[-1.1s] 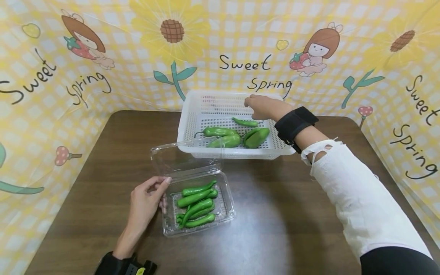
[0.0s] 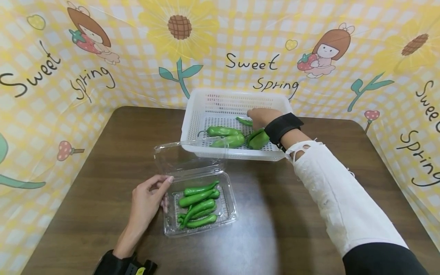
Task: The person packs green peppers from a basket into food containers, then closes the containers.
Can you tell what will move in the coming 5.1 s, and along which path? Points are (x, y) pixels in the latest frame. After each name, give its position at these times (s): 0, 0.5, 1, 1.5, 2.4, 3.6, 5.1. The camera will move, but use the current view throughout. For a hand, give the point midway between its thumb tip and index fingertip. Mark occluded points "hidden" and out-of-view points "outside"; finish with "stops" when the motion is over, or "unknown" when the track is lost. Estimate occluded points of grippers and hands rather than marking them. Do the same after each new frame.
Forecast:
right hand: (245, 123) (244, 123) (244, 126) (245, 128) (246, 127) (244, 125) (249, 137)

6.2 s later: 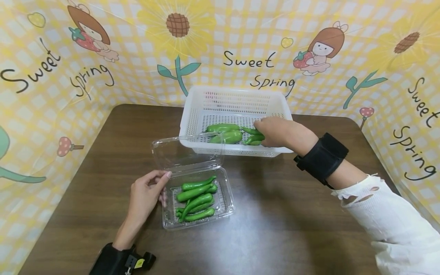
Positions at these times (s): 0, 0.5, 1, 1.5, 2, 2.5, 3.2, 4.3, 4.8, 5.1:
pair of slim green chili peppers: (254, 135) (254, 145) (244, 162) (234, 175) (222, 184) (205, 194) (187, 202) (185, 206) stops
right hand: (253, 137) (252, 148) (245, 164) (237, 175) (224, 180) (208, 187) (194, 199) stops

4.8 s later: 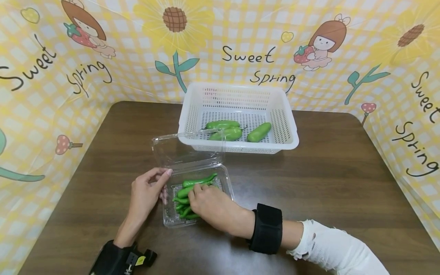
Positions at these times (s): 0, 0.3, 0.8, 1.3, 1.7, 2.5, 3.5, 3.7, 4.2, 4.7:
pair of slim green chili peppers: (184, 204) (183, 204) (187, 201) (196, 198) stops
right hand: (192, 195) (192, 196) (189, 201) (195, 191) (217, 164) (249, 109) (252, 124) (248, 130) (249, 134) (248, 135)

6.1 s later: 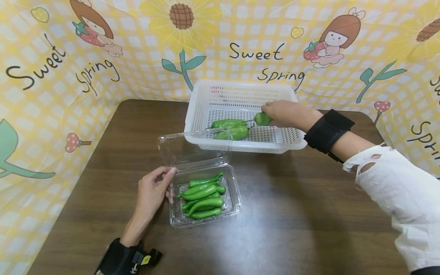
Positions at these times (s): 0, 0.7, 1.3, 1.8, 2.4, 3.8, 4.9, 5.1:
large blunt green pepper: (264, 119) (264, 121) (264, 126) (266, 136) (253, 152) (203, 176) (197, 178) (197, 179)
right hand: (259, 121) (259, 123) (258, 128) (261, 138) (248, 153) (200, 176) (192, 177) (193, 177)

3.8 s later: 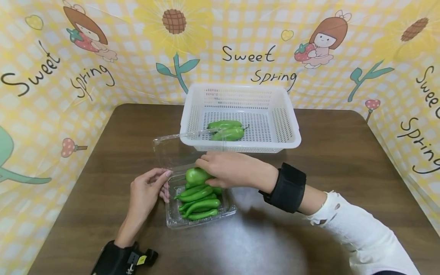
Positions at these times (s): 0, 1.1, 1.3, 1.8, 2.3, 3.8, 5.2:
right hand: (196, 177) (188, 179) (189, 178) (193, 176) (194, 176) (231, 125) (224, 135)

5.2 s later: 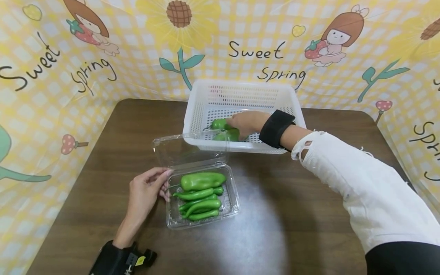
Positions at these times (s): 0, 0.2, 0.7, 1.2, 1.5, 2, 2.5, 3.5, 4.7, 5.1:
large pointed green pepper: (229, 135) (229, 135) (230, 133) (239, 127) (244, 124) (251, 120) (258, 123) (251, 150) (205, 189) (199, 194)
right hand: (229, 135) (230, 136) (233, 135) (243, 131) (248, 129) (253, 125) (261, 129) (255, 155) (210, 188) (205, 193)

